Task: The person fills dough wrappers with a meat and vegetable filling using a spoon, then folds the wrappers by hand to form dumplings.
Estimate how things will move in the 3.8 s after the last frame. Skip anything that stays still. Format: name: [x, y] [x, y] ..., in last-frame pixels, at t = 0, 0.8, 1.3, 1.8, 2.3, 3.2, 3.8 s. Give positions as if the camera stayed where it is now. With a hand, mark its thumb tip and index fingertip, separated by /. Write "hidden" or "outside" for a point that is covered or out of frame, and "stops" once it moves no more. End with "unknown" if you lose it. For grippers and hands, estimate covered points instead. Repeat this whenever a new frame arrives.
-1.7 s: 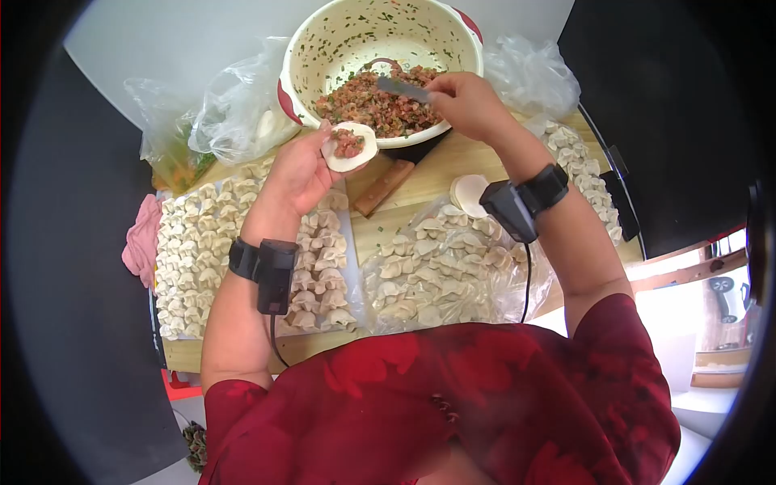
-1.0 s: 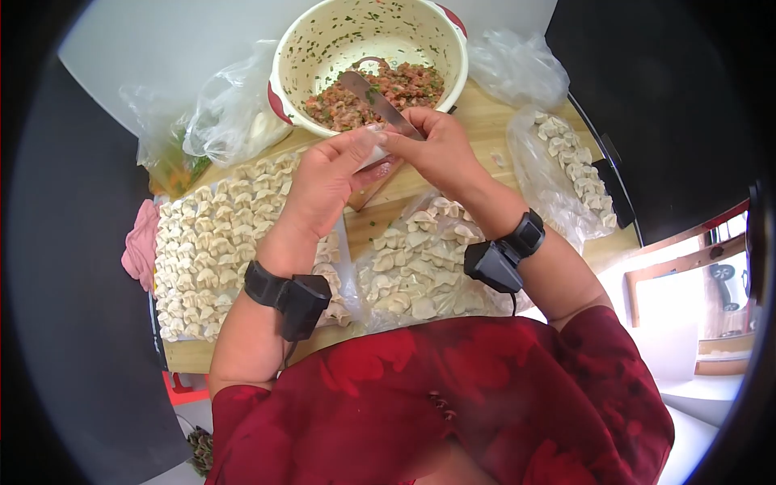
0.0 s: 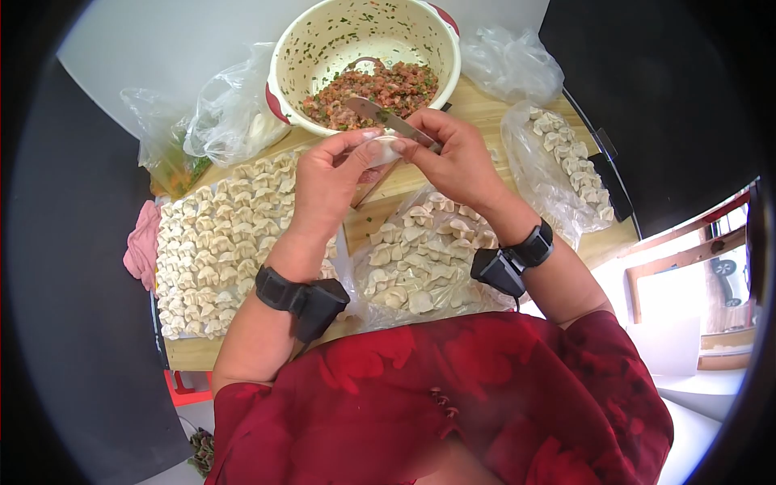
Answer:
flat metal filling spatula: [390, 121] [409, 137] [467, 179] [610, 200] [613, 197] [454, 148] [462, 115]
round dough wrapper / dumpling: [382, 149] [401, 152] [461, 181] [602, 204] [603, 205] hidden hidden
round dough wrapper / dumpling: [457, 182] [457, 182] [457, 182] [457, 182] [457, 182] [457, 182] [463, 150]
left hand: [378, 146]/[381, 136] [396, 148]/[393, 142] [437, 177]/[444, 164] [359, 175]/[365, 163] [370, 171]/[376, 152] [354, 110]/[358, 92] [433, 164]/[439, 167]
right hand: [397, 148]/[405, 143] [417, 151]/[418, 145] [470, 192]/[474, 174] [603, 200]/[604, 195] [607, 198]/[606, 189] [465, 171]/[466, 164] [469, 142]/[471, 139]

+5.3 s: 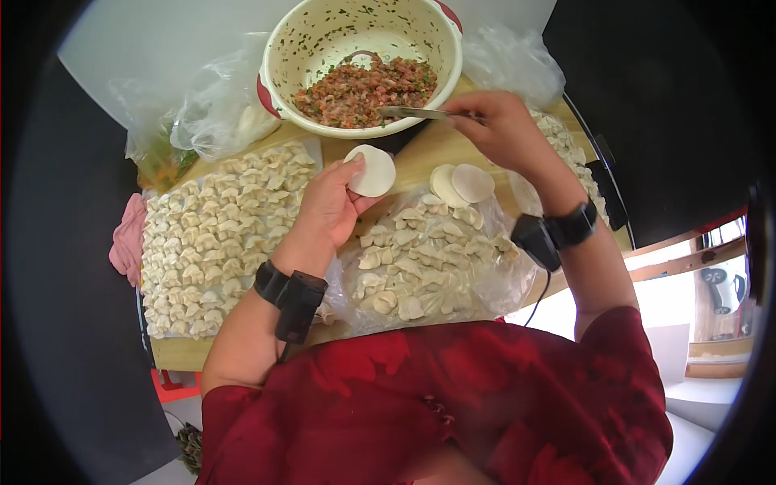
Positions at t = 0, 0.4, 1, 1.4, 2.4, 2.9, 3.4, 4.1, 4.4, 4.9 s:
flat metal filling spatula: [421, 113] [375, 106] [375, 115] [365, 123] [355, 159] [394, 147] [393, 155] [401, 133] stops
round dough wrapper / dumpling: [370, 171] [342, 166] [345, 155] [344, 155] [342, 162] [337, 161] [346, 173] [360, 185] [373, 193] [370, 195]
left hand: [362, 159]/[371, 155] [324, 156]/[336, 152] [322, 143]/[337, 136] [317, 146]/[334, 139] [312, 152]/[334, 143] [312, 150]/[333, 141] [324, 155]/[347, 147] [338, 157]/[372, 156] [359, 163]/[385, 163] [351, 167]/[378, 175]
right hand: [453, 120]/[447, 112] [402, 103]/[396, 97] [399, 114]/[396, 111] [403, 126]/[380, 117] [412, 170]/[386, 157] [432, 170]/[420, 158] [429, 174]/[416, 167] [399, 185]/[390, 174] [400, 181]/[400, 180] [401, 179]/[407, 179]

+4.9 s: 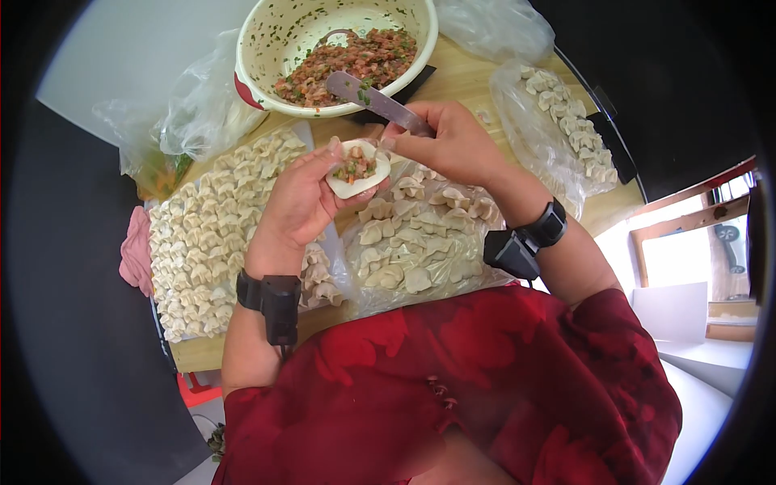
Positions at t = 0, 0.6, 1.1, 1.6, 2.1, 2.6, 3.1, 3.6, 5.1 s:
flat metal filling spatula: [378, 103] [341, 111] [363, 147] [369, 188] [351, 118] [382, 101] [386, 113] [383, 88] [506, 114]
round dough wrapper / dumpling: [358, 167] [364, 167] [351, 160] [352, 159] [365, 165] [368, 157] [376, 144] [377, 133] [507, 150]
left hand: [334, 142]/[365, 146] [331, 143]/[362, 143] [322, 143]/[351, 138] [322, 144]/[362, 139] [365, 152]/[386, 153] [368, 157]/[381, 134] [360, 145]/[363, 134] [367, 123]/[364, 123] [420, 159]/[423, 150]
right hand: [386, 147]/[393, 146] [360, 146]/[368, 142] [390, 165]/[372, 156] [392, 173]/[380, 158] [360, 152]/[368, 152] [377, 152]/[383, 144] [389, 140]/[394, 140] [384, 119]/[389, 121] [513, 138]/[515, 127]

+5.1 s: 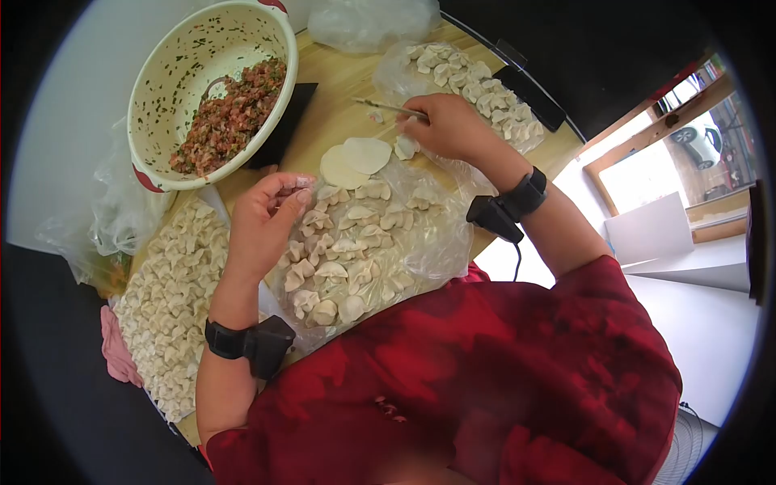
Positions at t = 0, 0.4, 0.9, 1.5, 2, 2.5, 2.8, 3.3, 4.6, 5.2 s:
flat metal filling spatula: [392, 108] [392, 93] [373, 117] [368, 151] [412, 45] [390, 55] [388, 56] [427, 24] [240, 128] [238, 135]
round dough wrapper / dumpling: [405, 145] [392, 137] [363, 159] [364, 159] [426, 60] [407, 67] [403, 70] [405, 65] hidden hidden
round dough wrapper / dumpling: [366, 155] [366, 155] [366, 155] [366, 155] [366, 155] [372, 153] [374, 152] [382, 146] [240, 211] [237, 189]
left hand: [306, 195]/[309, 183] [343, 191]/[341, 165] [373, 171]/[367, 143] [375, 173]/[364, 142] [365, 181]/[362, 156] [364, 178]/[362, 151] [371, 173]/[365, 151] [379, 161]/[380, 150] [223, 212]/[231, 198] [216, 192]/[227, 176]
right hand: [406, 131]/[406, 117] [403, 135]/[391, 129] [380, 141]/[370, 134] [386, 162]/[384, 146] [431, 61]/[425, 53] [410, 64]/[408, 55] [406, 64]/[402, 54] [428, 49]/[428, 50] [259, 106]/[254, 106] [251, 114]/[241, 113]

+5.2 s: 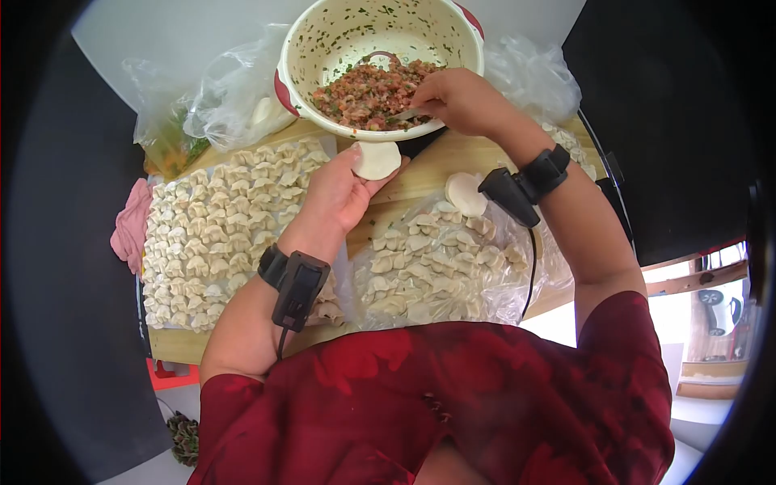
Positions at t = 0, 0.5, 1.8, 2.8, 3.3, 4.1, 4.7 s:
flat metal filling spatula: [405, 115] [404, 119] [395, 148] [419, 178] [414, 112] [417, 121] [398, 151]
round dough wrapper / dumpling: [376, 159] [371, 157] [371, 163] [391, 213] [360, 181] [377, 159] [364, 169]
left hand: [360, 149]/[372, 141] [352, 147]/[365, 138] [348, 153]/[369, 144] [353, 185]/[398, 187] [338, 172]/[357, 165] [354, 150]/[373, 144] [339, 156]/[362, 150]
right hand: [427, 106]/[419, 100] [426, 115]/[420, 109] [444, 152]/[428, 144] [418, 219]/[421, 214] [448, 102]/[446, 99] [442, 121]/[436, 115] [454, 170]/[435, 148]

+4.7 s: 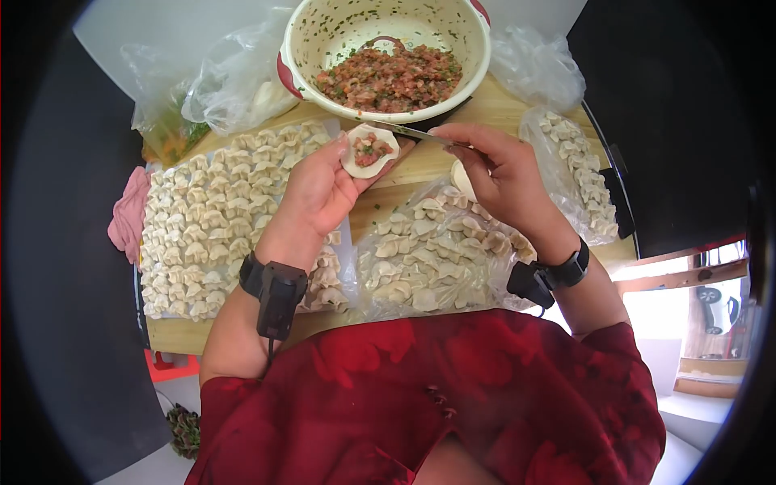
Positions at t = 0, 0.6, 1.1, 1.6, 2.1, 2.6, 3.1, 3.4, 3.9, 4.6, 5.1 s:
flat metal filling spatula: [406, 131] [416, 116] [453, 65] [421, 127] [409, 134] [457, 161] [569, 116] [553, 112] [553, 107] [470, 93] [396, 98]
round dough wrapper / dumpling: [370, 150] [388, 155] [394, 156] [397, 156] [412, 163] [461, 167] [558, 131] [547, 131] [547, 129] hidden hidden
round dough wrapper: [462, 179] [462, 179] [462, 179] [462, 179] [462, 179] [462, 179] [462, 179] [462, 179] [473, 180] [430, 158] [358, 144]
left hand: [345, 137]/[368, 131] [365, 132]/[399, 134] [379, 142]/[399, 138] [385, 154]/[393, 140] [404, 158]/[401, 147] [440, 161]/[440, 151] [461, 201]/[471, 187] [463, 197]/[473, 187] [474, 192]/[480, 177] [424, 145]/[437, 143] [340, 136]/[354, 131]
right hand: [463, 152]/[445, 129] [413, 162]/[415, 156] [439, 105]/[421, 122] [416, 157]/[424, 150] [438, 155]/[438, 148] [471, 181]/[482, 155] [567, 136]/[567, 128] [555, 131]/[555, 126] [548, 126]/[545, 127] [494, 114]/[488, 115] [418, 94]/[413, 90]

